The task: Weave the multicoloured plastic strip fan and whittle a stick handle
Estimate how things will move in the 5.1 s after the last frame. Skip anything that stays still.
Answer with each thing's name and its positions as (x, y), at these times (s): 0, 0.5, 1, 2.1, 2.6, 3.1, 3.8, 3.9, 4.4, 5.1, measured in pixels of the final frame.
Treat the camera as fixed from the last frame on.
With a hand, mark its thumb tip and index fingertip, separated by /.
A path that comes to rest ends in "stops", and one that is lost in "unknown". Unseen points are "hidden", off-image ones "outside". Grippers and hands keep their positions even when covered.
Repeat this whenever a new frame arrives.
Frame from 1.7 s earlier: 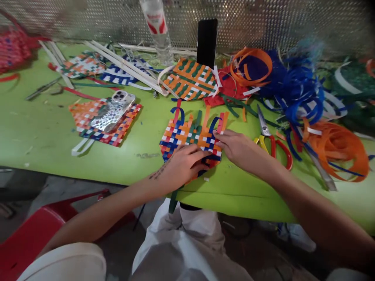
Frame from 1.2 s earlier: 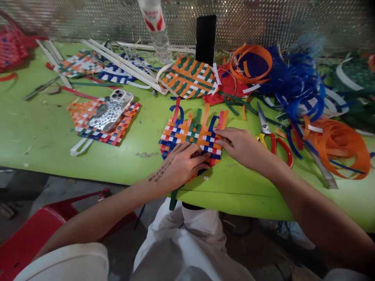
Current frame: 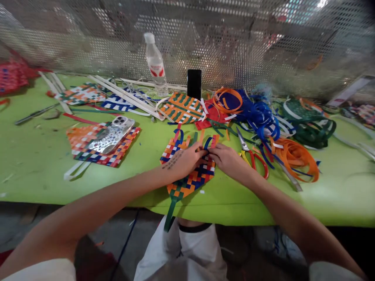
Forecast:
right hand: (211, 153)/(208, 155) (222, 160)/(205, 153) (221, 140)/(218, 139) (209, 147)/(210, 146) (210, 144)/(209, 142) (209, 145)/(211, 146) (209, 145)/(209, 145) (209, 144)/(210, 146) (211, 145)/(210, 147) (212, 146)/(210, 149)

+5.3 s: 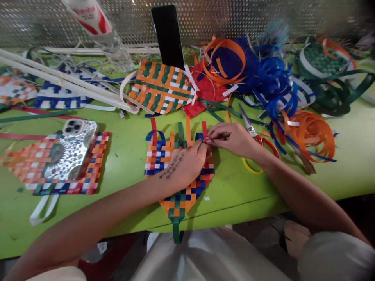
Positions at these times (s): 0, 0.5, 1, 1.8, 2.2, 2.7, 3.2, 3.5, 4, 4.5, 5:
multicoloured woven plastic strip fan with green tail: (179, 175) (165, 154) (164, 152) stops
left hand: (203, 153)/(202, 151) (193, 160)/(200, 160) (197, 162)/(197, 163) (197, 160)/(196, 156) (195, 160)/(197, 158) (196, 160)/(197, 159) (193, 159)/(196, 160) (194, 159)/(195, 161) (189, 160)/(195, 163) (192, 163)/(200, 153) (193, 163)/(199, 155)
right hand: (208, 141)/(210, 142) (210, 153)/(204, 150) (207, 153)/(201, 153) (206, 156)/(203, 158) (205, 156)/(201, 157) (205, 155)/(201, 157) (204, 156)/(202, 158) (206, 156)/(203, 157) (204, 155)/(202, 158) (205, 156)/(203, 159) (208, 155)/(202, 157)

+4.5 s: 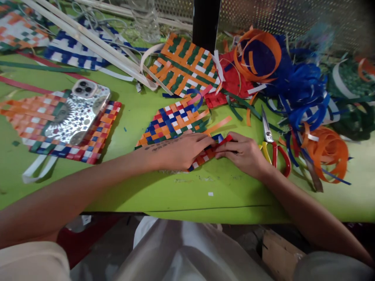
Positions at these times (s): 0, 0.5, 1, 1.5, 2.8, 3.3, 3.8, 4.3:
left hand: (201, 156)/(212, 147) (203, 155)/(210, 149) (202, 157)/(209, 151) (201, 154)/(208, 150) (197, 146)/(215, 135) (199, 148)/(215, 136) stops
right hand: (216, 151)/(213, 153) (220, 151)/(213, 151) (219, 151)/(213, 153) (220, 153)/(213, 150) (225, 146)/(223, 151) (222, 147)/(222, 152) (220, 150)/(221, 155) (219, 150)/(218, 154)

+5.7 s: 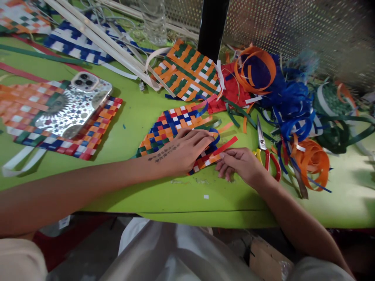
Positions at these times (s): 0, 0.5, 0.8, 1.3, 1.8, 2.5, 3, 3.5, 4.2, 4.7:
multicoloured woven plastic strip fan with green tail: (177, 141) (177, 142) (177, 142) (179, 142) (188, 129) (219, 156) (203, 148) (197, 155) (196, 161) (197, 166)
left hand: (198, 153)/(215, 143) (200, 153)/(214, 142) (204, 150)/(215, 141) (204, 158)/(217, 141) (201, 158)/(231, 132) (183, 92)/(197, 89) (178, 104)/(180, 117) (172, 106)/(177, 118) (182, 124)/(188, 127) (187, 131)/(187, 137)
right hand: (217, 154)/(218, 166) (214, 155)/(215, 165) (216, 155)/(218, 166) (218, 155)/(224, 166) (234, 152)/(234, 172) (275, 161)/(251, 161) (215, 168)/(229, 186) (183, 116)/(193, 96) (190, 134)/(181, 128) (191, 121)/(185, 120)

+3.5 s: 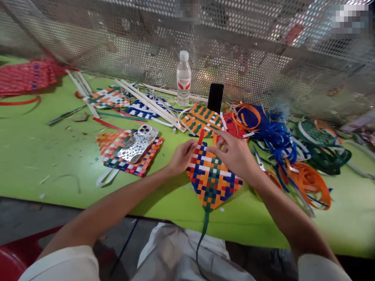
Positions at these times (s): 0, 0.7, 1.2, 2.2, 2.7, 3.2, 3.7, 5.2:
multicoloured woven plastic strip fan with green tail: (214, 173) (214, 178) (215, 181) (214, 187) (206, 177) (205, 177) (206, 179) (208, 184)
left hand: (199, 143)/(199, 149) (204, 153)/(206, 155) (208, 157)/(206, 162) (209, 159)/(206, 166) (206, 157)/(205, 159) (206, 155)/(206, 158) (207, 156)/(204, 161) (208, 162)/(208, 162)
right hand: (208, 149)/(211, 138) (208, 159)/(202, 155) (210, 151)/(205, 151) (207, 155)/(205, 156) (207, 151)/(212, 148) (209, 153)/(207, 149) (210, 150)/(213, 151) (210, 154)/(214, 156)

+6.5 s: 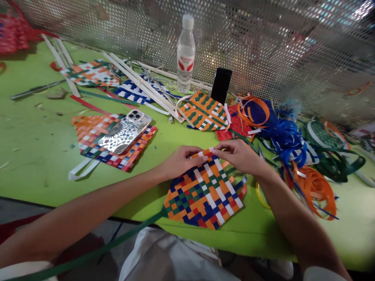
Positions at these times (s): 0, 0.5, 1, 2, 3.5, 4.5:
multicoloured woven plastic strip fan with green tail: (204, 190) (202, 193) (207, 182) (206, 172) (205, 184) (205, 172)
left hand: (209, 159)/(207, 161) (207, 157)/(198, 163) (205, 147)/(194, 155) (205, 146)/(200, 146) (208, 161)/(200, 156) (202, 155)/(202, 146)
right hand: (211, 152)/(213, 156) (207, 151)/(208, 155) (220, 141)/(216, 147) (209, 152)/(201, 145) (209, 150)/(211, 157) (204, 156)/(198, 151)

